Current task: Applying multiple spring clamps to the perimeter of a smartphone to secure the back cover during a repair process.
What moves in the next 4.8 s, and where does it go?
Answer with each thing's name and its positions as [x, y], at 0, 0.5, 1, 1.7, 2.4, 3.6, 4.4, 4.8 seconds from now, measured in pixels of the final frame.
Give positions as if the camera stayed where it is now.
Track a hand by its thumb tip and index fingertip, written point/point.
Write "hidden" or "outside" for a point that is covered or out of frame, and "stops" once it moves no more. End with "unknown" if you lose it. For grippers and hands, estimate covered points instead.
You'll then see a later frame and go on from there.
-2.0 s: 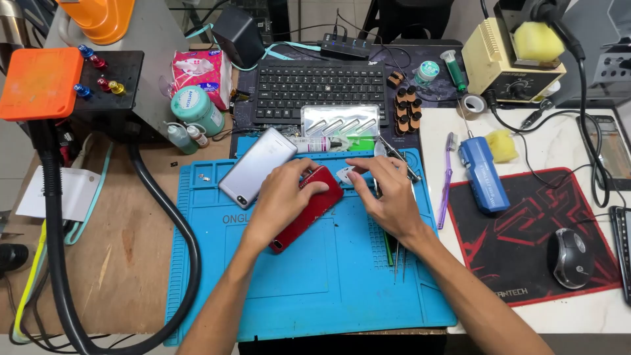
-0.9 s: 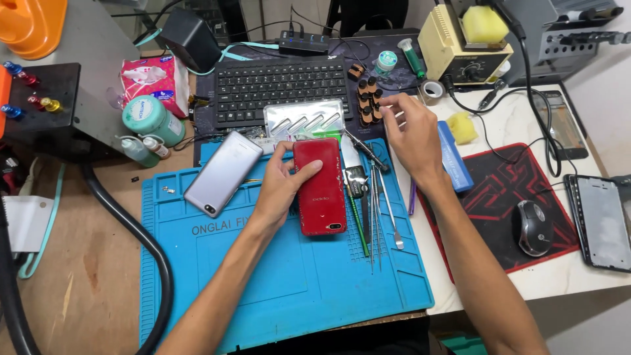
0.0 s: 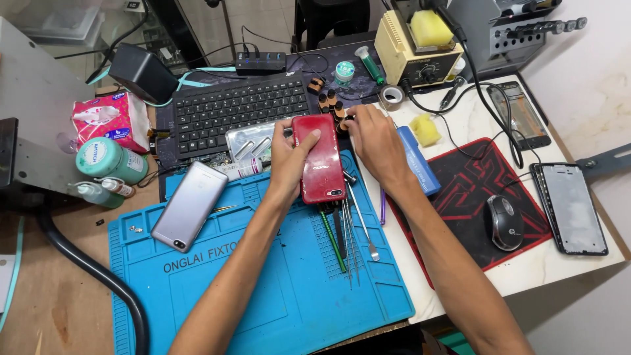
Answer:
red smartphone: [319, 159] [310, 167] [295, 172] [262, 204] [259, 216] [260, 221] stops
orange clamp with black knob: [347, 122] [334, 125] [322, 139] [280, 170] [267, 175] [278, 180] stops
left hand: [319, 131]/[302, 121] [313, 139]/[302, 127] [293, 143]/[284, 131] [253, 175]/[245, 161] [260, 186]/[246, 175] [264, 191]/[251, 175] stops
right hand: [345, 120]/[347, 113] [334, 123]/[340, 121] [319, 141]/[314, 128] [282, 170]/[280, 160] [266, 183]/[266, 166] [275, 184]/[283, 174] [275, 183]/[290, 178] [273, 182]/[282, 176]

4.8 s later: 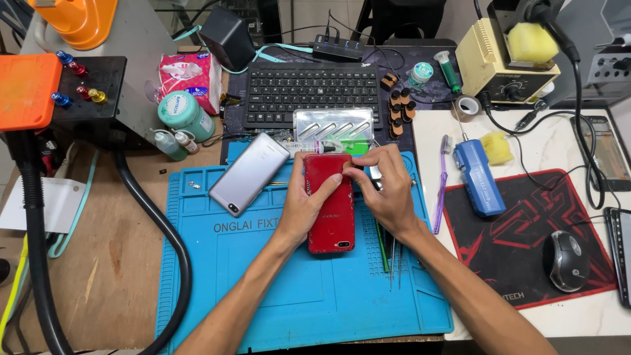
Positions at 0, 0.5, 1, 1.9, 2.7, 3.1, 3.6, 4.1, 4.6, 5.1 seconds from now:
red smartphone: [329, 203] [331, 203] [332, 204] [371, 177] [453, 146] [450, 148] [417, 156] [362, 165] [348, 172] [350, 175]
orange clamp with black knob: [350, 168] [351, 166] [352, 166] [388, 136] [485, 114] [479, 116] [444, 121] [381, 128] [370, 138] [374, 142]
orange clamp with black knob: [397, 127] [397, 127] [397, 127] [397, 127] [407, 121] [408, 127] [362, 154] [318, 162] [315, 168] [321, 168]
left hand: [341, 177]/[328, 156] [343, 176]/[329, 157] [344, 177]/[329, 157] [341, 146]/[355, 137] [405, 127]/[410, 119] [398, 124]/[407, 121] [354, 142]/[355, 143] [314, 152]/[309, 151] [321, 161]/[308, 161] [328, 171]/[312, 172]
right hand: [346, 167]/[355, 163] [346, 169]/[358, 162] [346, 169]/[356, 160] [381, 152]/[379, 119] [469, 127]/[483, 104] [463, 128]/[477, 106] [423, 135]/[441, 106] [365, 146]/[380, 115] [353, 153]/[370, 124] [355, 157]/[375, 127]

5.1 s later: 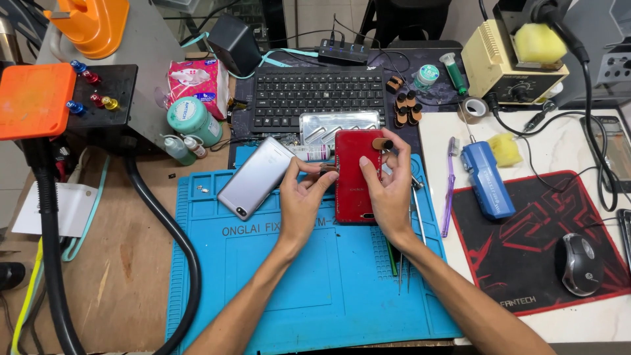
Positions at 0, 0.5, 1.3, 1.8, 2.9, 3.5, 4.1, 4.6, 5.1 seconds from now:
red smartphone: [359, 177] [360, 177] [360, 176] [358, 178] [362, 179] [357, 181] [356, 182] [385, 164] [448, 157]
orange clamp with black knob: [383, 144] [384, 145] [384, 145] [383, 147] [387, 147] [381, 149] [376, 145] [406, 127] [477, 122]
orange clamp with black knob: [329, 170] [338, 174] [339, 172] [338, 175] [344, 177] [337, 180] [335, 176] [366, 164] [435, 153]
left hand: [336, 173]/[321, 174] [336, 174]/[333, 170] [339, 176]/[332, 171] [342, 179]/[329, 172] [335, 174]/[344, 167] [344, 181]/[339, 174] [337, 176]/[340, 168] [370, 164]/[369, 154] [446, 158]/[438, 139]
right hand: [364, 159]/[384, 129] [366, 159]/[386, 129] [366, 158]/[387, 129] [365, 160]/[385, 131] [368, 160]/[387, 133] [367, 158]/[383, 132] [362, 159]/[376, 132] [394, 142]/[404, 114] [464, 132]/[470, 113]

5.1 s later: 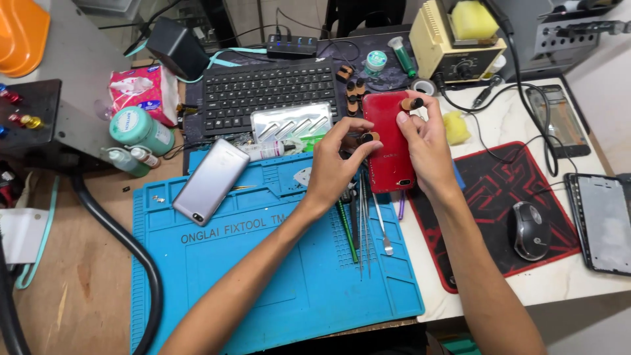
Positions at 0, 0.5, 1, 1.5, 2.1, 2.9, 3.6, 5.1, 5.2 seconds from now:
red smartphone: [389, 141] [413, 136] [412, 137] [409, 136] [384, 141] [368, 149] [368, 148] stops
orange clamp with black knob: [411, 104] [437, 104] [437, 103] [435, 102] [412, 108] [395, 117] [400, 117] [405, 117] [405, 117]
orange clamp with black knob: [369, 138] [396, 126] [392, 127] [389, 127] [366, 131] [346, 142] [349, 143] [354, 141] [354, 141]
orange clamp with black knob: [353, 104] [353, 105] [353, 106] [353, 108] [325, 146] [329, 175] [336, 174] stops
left hand: [381, 142]/[373, 124] [403, 131]/[387, 98] [356, 108]/[357, 97] [351, 108]/[358, 104] [323, 146]/[319, 141] [338, 176]/[321, 177] [339, 179]/[334, 170] [335, 175]/[340, 159] [340, 177]/[336, 159]
right hand: [400, 114]/[405, 95] [427, 112]/[430, 97] [426, 112]/[430, 97] [423, 111]/[428, 94] [393, 124]/[406, 99] [372, 132]/[390, 103] [380, 132]/[400, 102] stops

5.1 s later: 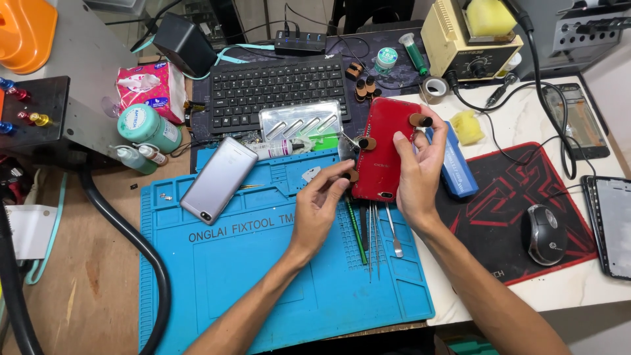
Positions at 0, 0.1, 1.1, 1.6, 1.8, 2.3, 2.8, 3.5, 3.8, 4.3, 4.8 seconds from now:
orange clamp with black knob: [349, 177] [348, 177] [345, 178] [345, 179] [346, 180] [344, 179] [340, 178] [343, 176] [327, 167] [314, 176] [312, 177]
left hand: [346, 179]/[352, 163] [351, 181]/[348, 163] [349, 181]/[341, 173] [342, 178]/[346, 173] [347, 179]/[353, 168] [347, 182]/[341, 175] [352, 185]/[349, 171] [340, 175]/[335, 168] [311, 160]/[324, 156] [301, 156]/[318, 163] [306, 160]/[314, 161]

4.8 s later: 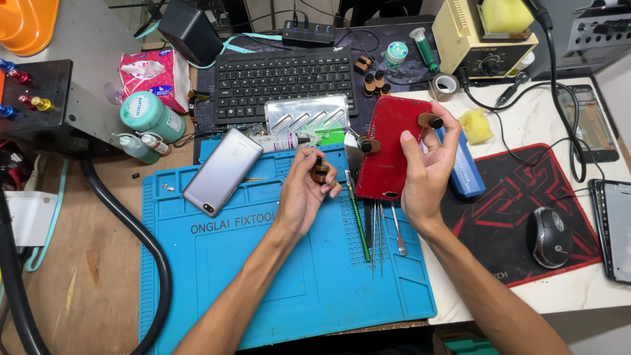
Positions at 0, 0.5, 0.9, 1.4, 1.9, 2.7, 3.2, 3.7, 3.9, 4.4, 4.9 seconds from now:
orange clamp with black knob: [319, 172] [320, 174] [318, 174] [316, 171] [321, 167] [352, 171] [351, 174] [352, 174] [352, 173] [352, 177] [357, 177]
left hand: [314, 154]/[321, 155] [320, 154]/[315, 152] [312, 150]/[320, 148] [323, 158]/[319, 150] [316, 153]/[321, 150] [351, 172]/[353, 159] [354, 175]/[344, 157] [345, 169]/[350, 160] [352, 175]/[344, 165] [361, 183]/[344, 165] [346, 172]/[351, 164]
right hand: [404, 132]/[431, 102] [402, 133]/[429, 104] [403, 133]/[429, 104] [401, 135]/[427, 107] [395, 135]/[422, 105] [401, 133]/[421, 112] [405, 131]/[429, 104] [407, 130]/[431, 105] [406, 131]/[431, 106] stops

